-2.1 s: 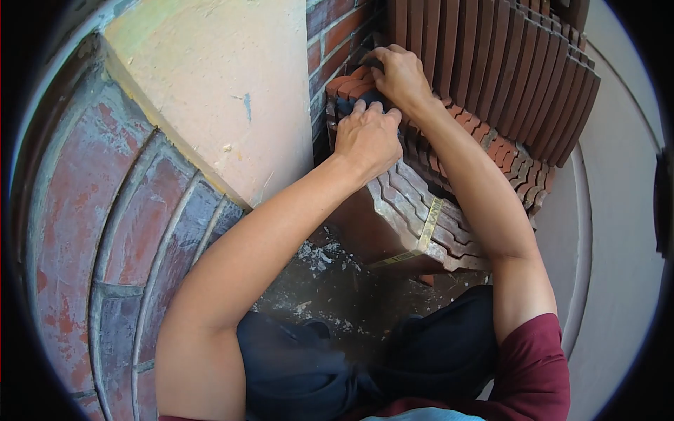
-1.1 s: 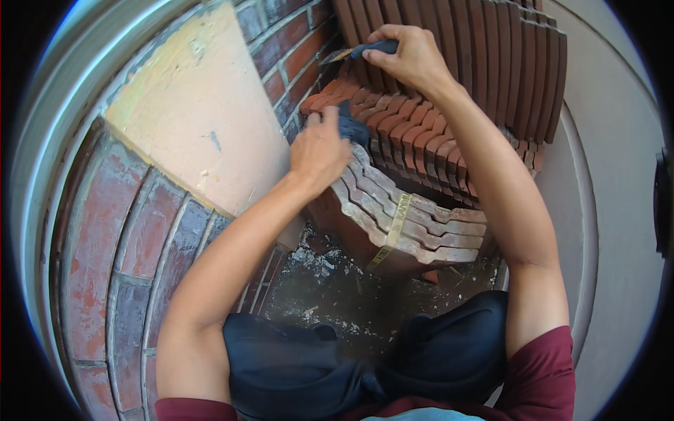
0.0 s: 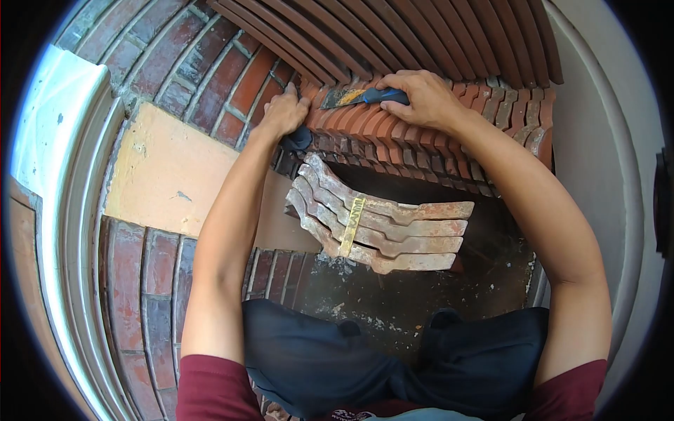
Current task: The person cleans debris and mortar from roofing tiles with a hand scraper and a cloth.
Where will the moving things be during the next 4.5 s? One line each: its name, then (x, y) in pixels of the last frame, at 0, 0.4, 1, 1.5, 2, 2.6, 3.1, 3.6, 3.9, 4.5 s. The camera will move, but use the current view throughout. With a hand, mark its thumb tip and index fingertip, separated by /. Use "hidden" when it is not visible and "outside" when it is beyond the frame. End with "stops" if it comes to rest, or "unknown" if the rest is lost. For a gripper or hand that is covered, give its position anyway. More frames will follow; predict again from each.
dark grey-blue cloth: (297, 137) (283, 126) (282, 122) (284, 118) (287, 123) (280, 115) (280, 110) (279, 112) (296, 80) (285, 102)
left hand: (306, 97)/(288, 85) (280, 89)/(282, 89) (283, 85)/(284, 83) (280, 76)/(278, 77) (284, 111)/(281, 102) (281, 96)/(280, 89) (287, 85)/(293, 75) (282, 97)/(283, 92) (288, 82)/(292, 71) (285, 83)/(292, 79)
right hand: (388, 105)/(382, 87) (387, 104)/(383, 86) (385, 105)/(380, 89) (396, 103)/(400, 91) (394, 104)/(398, 87) stops

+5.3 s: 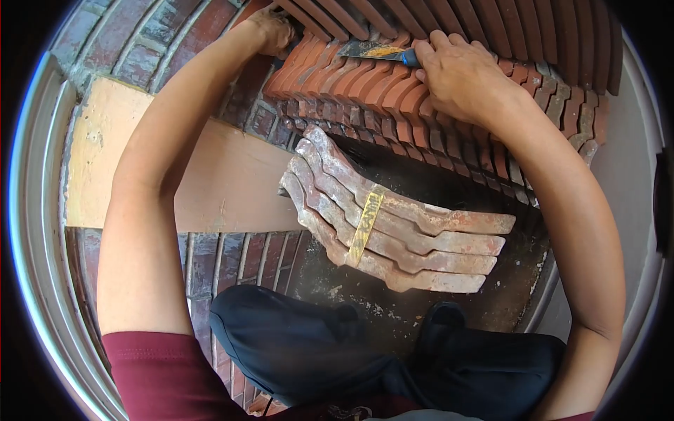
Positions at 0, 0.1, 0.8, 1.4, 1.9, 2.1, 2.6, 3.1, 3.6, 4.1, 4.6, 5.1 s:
hand scraper with blue-grey handle: (403, 57) (404, 56) (403, 57) (405, 57) (407, 58) (406, 58) (404, 57) (402, 57) (405, 57) (405, 59) (410, 42) (405, 43)
dark grey-blue cloth: (289, 49) (286, 50) (285, 54) (302, 36) (297, 42) (296, 44) (290, 51) (277, 80) (278, 77) (288, 64) (329, 132) (328, 137)
left hand: (280, 55)/(286, 34) (277, 61)/(285, 44) (268, 49)/(274, 40) (296, 34)/(305, 24) (302, 34)/(311, 23) (303, 34)/(312, 23) (279, 55)/(291, 43) (267, 104)/(269, 92) (281, 113)/(295, 74) (311, 93)/(317, 63) (360, 171)/(374, 147) (358, 168)/(377, 143)
right hand: (428, 82)/(427, 48) (427, 82)/(427, 49) (427, 83)/(425, 51) (429, 86)/(429, 52) (431, 86)/(430, 51) (429, 85)/(427, 52) (429, 73)/(426, 51) (424, 75)/(422, 48) (424, 74)/(423, 45) (425, 83)/(423, 51) (421, 59)/(426, 37) (347, 115)/(459, 99)

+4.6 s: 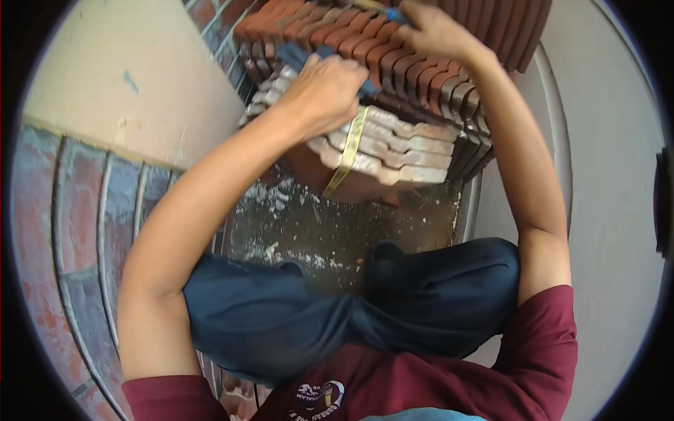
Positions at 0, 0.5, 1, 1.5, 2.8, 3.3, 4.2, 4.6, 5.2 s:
hand scraper with blue-grey handle: (392, 14) (479, 15) (513, 216) (494, 212) (470, 191) (473, 186) (479, 182) (477, 179) (478, 191)
dark grey-blue cloth: (319, 61) (320, 64) (366, 70) (506, 148) (459, 166) (462, 168) (466, 166) (464, 165) (462, 178)
left hand: (344, 93)/(355, 77) (343, 91)/(360, 73) (365, 70)/(381, 57) (504, 158)/(521, 134) (463, 154)/(467, 162) (464, 153)/(468, 162) (467, 148)/(470, 162) (468, 148)/(469, 161) (461, 151)/(469, 167)
right hand: (398, 26)/(403, 14) (456, 25)/(480, 36) (499, 208)/(495, 215) (482, 216)/(477, 210) (463, 210)/(467, 177) (467, 206)/(471, 172) (478, 198)/(472, 168) (474, 197)/(470, 167) (472, 210)/(476, 181)

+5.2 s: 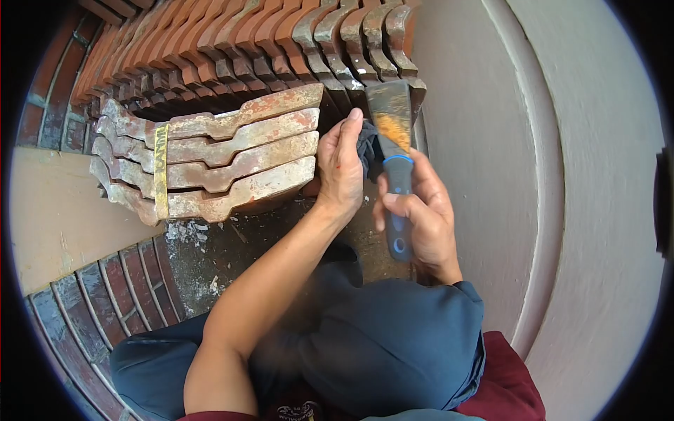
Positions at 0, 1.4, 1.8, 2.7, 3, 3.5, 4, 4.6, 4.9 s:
hand scraper with blue-grey handle: (397, 161) (422, 197) (441, 186) (438, 165) (428, 145) (414, 134) (408, 130) (412, 141) (408, 136)
dark grey-blue cloth: (369, 147) (392, 202) (409, 190) (384, 144) (393, 128) (371, 106) (369, 106) (375, 109) (375, 106)
left hand: (353, 109)/(377, 126) (364, 145)/(364, 134) (380, 146)/(389, 139) (370, 106)/(376, 104) (405, 91)/(411, 105) (387, 81)/(397, 93) (386, 85)/(396, 95) (397, 85)/(400, 102) (392, 81)/(400, 96)
right hand: (391, 197)/(392, 145) (401, 206)/(401, 191) (416, 194)/(418, 174) (429, 170)/(443, 134) (430, 171)/(444, 111) (418, 166)/(424, 106) (411, 159)/(417, 105) (410, 165)/(423, 111) (412, 155)/(422, 96)

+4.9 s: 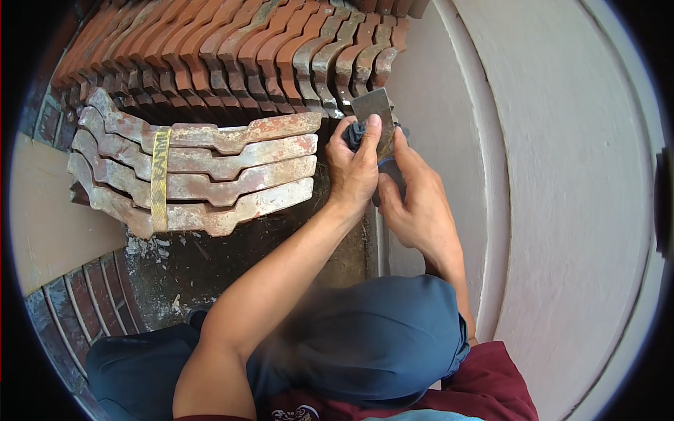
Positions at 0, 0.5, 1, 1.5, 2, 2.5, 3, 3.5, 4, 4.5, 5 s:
hand scraper with blue-grey handle: (385, 162) (375, 162) (370, 163) (379, 163) (432, 174) (432, 176) (436, 186) (410, 191) (386, 200) (362, 190) (344, 193)
dark grey-blue cloth: (357, 135) (351, 134) (343, 138) (354, 135) (374, 123) (372, 128) (371, 129) (361, 134) (348, 181) (330, 151) (318, 153)
left hand: (375, 115)/(378, 128) (370, 117)/(381, 120) (367, 119)/(371, 140) (375, 116)/(371, 143) (368, 132)/(367, 97) (356, 155)/(369, 124) (350, 137)/(366, 103) (339, 157)/(352, 115) (339, 176)/(344, 159) (355, 138)/(357, 149) (346, 137)/(362, 147)
right hand: (388, 178)/(400, 130) (374, 180)/(390, 131) (369, 184)/(386, 135) (375, 180)/(391, 134) (418, 178)/(452, 149) (421, 182)/(450, 152) (425, 189)/(434, 173) (405, 193)/(403, 180) (382, 209)/(385, 178) (391, 196)/(390, 169) (358, 166)/(355, 147)

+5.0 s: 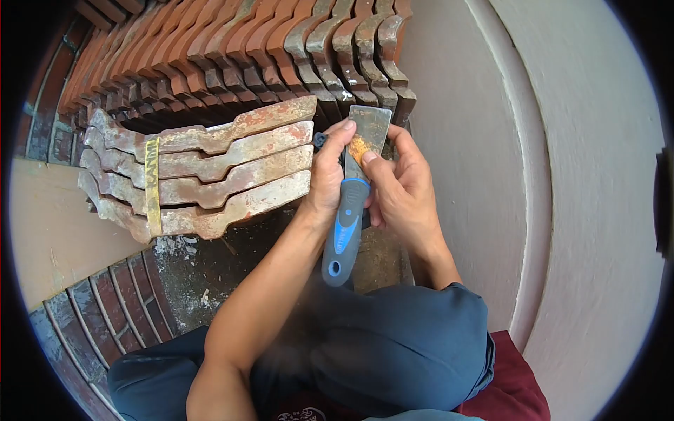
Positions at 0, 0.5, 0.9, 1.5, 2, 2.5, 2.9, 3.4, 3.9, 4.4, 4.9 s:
hand scraper with blue-grey handle: (355, 184) (359, 186) (340, 183) (335, 159) (374, 185) (359, 177) (374, 172) (373, 178) (363, 173) stops
dark grey-blue cloth: (321, 141) (328, 154) (320, 175) (315, 158) (343, 155) (321, 145) (331, 143) (328, 144) (320, 142) (319, 145) (320, 150)
left hand: (351, 121)/(372, 130) (349, 134)/(367, 134) (332, 151)/(339, 165) (324, 136)/(335, 145) (367, 129)/(375, 155) (346, 117)/(360, 113) (361, 115)/(366, 121) (353, 115)/(366, 118) (346, 111)/(361, 111) (354, 136)/(361, 132) (360, 137)/(365, 132)
right hand: (368, 152)/(367, 130) (368, 159)/(368, 131) (346, 174)/(353, 155) (343, 151)/(347, 139) (387, 160)/(395, 139) (390, 154)/(379, 117) (378, 204)/(368, 180) (331, 208)/(353, 190) (313, 198)/(338, 172) (308, 179)/(341, 167) (307, 185)/(342, 161)

